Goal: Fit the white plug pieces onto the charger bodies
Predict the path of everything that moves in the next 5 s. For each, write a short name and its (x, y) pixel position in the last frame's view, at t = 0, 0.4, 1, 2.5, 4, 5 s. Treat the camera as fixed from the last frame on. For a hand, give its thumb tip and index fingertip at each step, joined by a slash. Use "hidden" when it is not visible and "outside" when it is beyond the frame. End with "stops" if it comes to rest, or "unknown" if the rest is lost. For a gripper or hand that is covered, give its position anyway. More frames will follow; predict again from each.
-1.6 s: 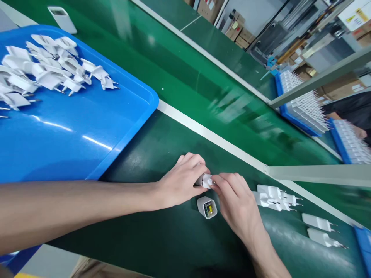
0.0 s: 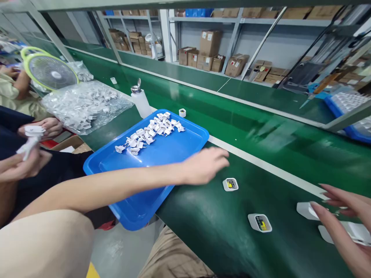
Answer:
white charger body: (231, 185) (231, 185) (232, 183) (244, 191) hidden (324, 198)
white two-pin plug piece: (180, 128) (184, 128) (259, 192) (249, 192) hidden (337, 201)
white charger body: (183, 113) (183, 113) (183, 113) (183, 113) (233, 178) hidden
white charger body: hidden (165, 95) (165, 95) (165, 95) (238, 190) hidden
white two-pin plug piece: hidden hidden (186, 131) (186, 131) (186, 131) (249, 201)
left hand: (213, 164)/(222, 163) (190, 125)/(191, 132) (235, 194)/(243, 179) (248, 202)/(242, 189) (237, 205)/(241, 185) (255, 191)/(265, 186)

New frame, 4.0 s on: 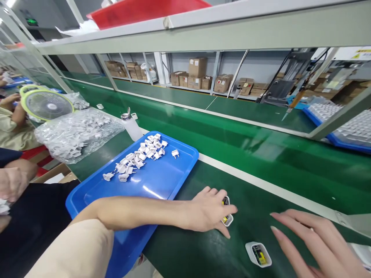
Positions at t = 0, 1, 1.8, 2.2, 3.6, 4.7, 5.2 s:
white charger body: (225, 202) hidden (245, 204) (247, 206) (243, 206) (244, 206) (294, 221)
white charger body: (227, 219) hidden (230, 228) stops
white two-pin plug piece: (175, 154) (250, 228) (255, 205) (259, 202) (248, 204) (247, 202) (303, 220)
left hand: (231, 237)/(234, 210) (243, 221)/(255, 212) (247, 214)/(242, 203) (245, 210)/(242, 203) (245, 210)/(242, 203) (246, 211)/(243, 204) (162, 205)/(171, 191)
right hand: (277, 233)/(269, 214) (265, 230)/(259, 228) (259, 204)/(254, 203) (258, 204)/(255, 198) (252, 204)/(252, 209) (250, 203)/(249, 208) (305, 241)/(308, 226)

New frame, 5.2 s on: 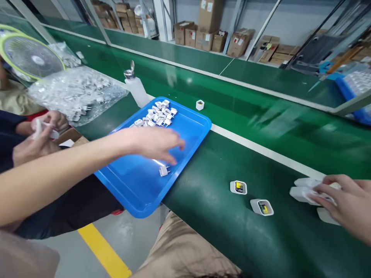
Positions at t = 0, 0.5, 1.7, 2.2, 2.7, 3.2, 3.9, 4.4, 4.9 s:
white charger body: (306, 185) (341, 196) hidden hidden hidden hidden hidden hidden hidden
white charger body: (238, 188) (238, 188) (247, 175) (246, 174) (247, 174) (257, 168) (326, 191) (325, 194) hidden
white two-pin plug piece: (318, 184) (356, 198) hidden hidden hidden hidden hidden hidden hidden
white two-pin plug piece: (165, 171) (246, 182) (258, 171) (253, 171) (256, 173) (264, 169) hidden hidden hidden
left hand: (180, 166)/(186, 155) (237, 183)/(243, 175) (249, 179)/(252, 170) (248, 179)/(252, 170) (250, 180)/(253, 172) (262, 177)/(265, 171) (250, 110)/(248, 104) (245, 132)/(244, 125) (220, 145)/(215, 137)
right hand: (317, 199)/(316, 189) (267, 187)/(259, 177) (259, 173)/(255, 172) (260, 174)/(252, 176) (258, 175)/(256, 174) outside (332, 185)/(339, 179) (337, 197)/(335, 192) (302, 208)/(318, 195)

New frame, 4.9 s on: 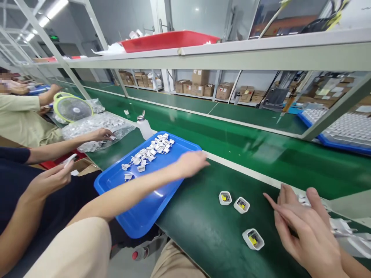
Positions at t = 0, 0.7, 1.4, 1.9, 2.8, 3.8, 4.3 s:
white charger body: (242, 205) (242, 205) (242, 205) (246, 206) (252, 204) (254, 194) (254, 194)
white two-pin plug piece: (129, 177) (235, 190) (259, 191) (257, 200) (258, 207) (261, 198) (261, 198)
white two-pin plug piece: hidden hidden (204, 184) (193, 185) (193, 185) (197, 187) (244, 196)
left hand: (207, 166)/(203, 160) (236, 195)/(239, 188) (210, 181)/(210, 179) (243, 203)/(247, 199) (249, 202)/(249, 205) (198, 187)/(201, 183) (227, 204)/(227, 188)
right hand: (267, 211)/(266, 194) (247, 206)/(240, 190) (257, 194)/(255, 188) (257, 196)/(255, 195) (257, 207)/(255, 199) (274, 212)/(271, 214) (243, 206)/(242, 187)

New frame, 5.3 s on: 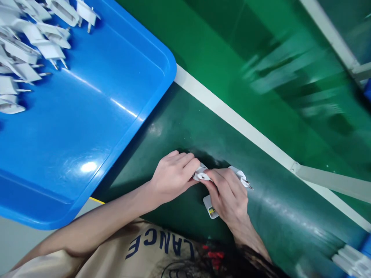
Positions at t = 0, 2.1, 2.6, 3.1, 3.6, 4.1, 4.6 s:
white charger body: (199, 171) hidden hidden hidden (318, 203) stops
white two-pin plug piece: (203, 177) hidden hidden hidden (333, 211) stops
white charger body: hidden outside outside (171, 93) (194, 161) (202, 170) (204, 174)
white two-pin plug piece: hidden hidden (106, 155) (266, 184) (256, 187) (221, 191) (207, 180)
left hand: (206, 171)/(195, 170) outside (127, 177)/(105, 143) (195, 25)/outside (205, 174)/(212, 166) (203, 174)/(201, 173) (205, 177)/(197, 179)

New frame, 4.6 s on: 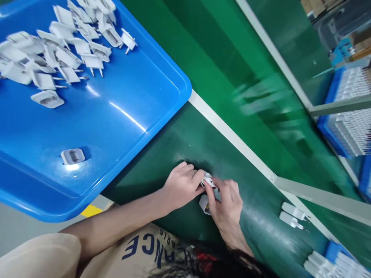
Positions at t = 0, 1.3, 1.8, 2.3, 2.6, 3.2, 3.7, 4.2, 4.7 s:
white charger body: (205, 205) (205, 205) (205, 205) (205, 205) (224, 209) (232, 194) (226, 186) (220, 182) (218, 180)
white two-pin plug piece: (73, 157) (73, 157) (73, 157) (101, 159) (162, 180) (181, 182) (185, 180) stops
left hand: (207, 179)/(199, 182) (206, 177)/(202, 178) (132, 178)/(129, 167) (109, 161)/(106, 146) (167, 184)/(170, 171) (185, 186)/(190, 179) (189, 183)/(193, 177) stops

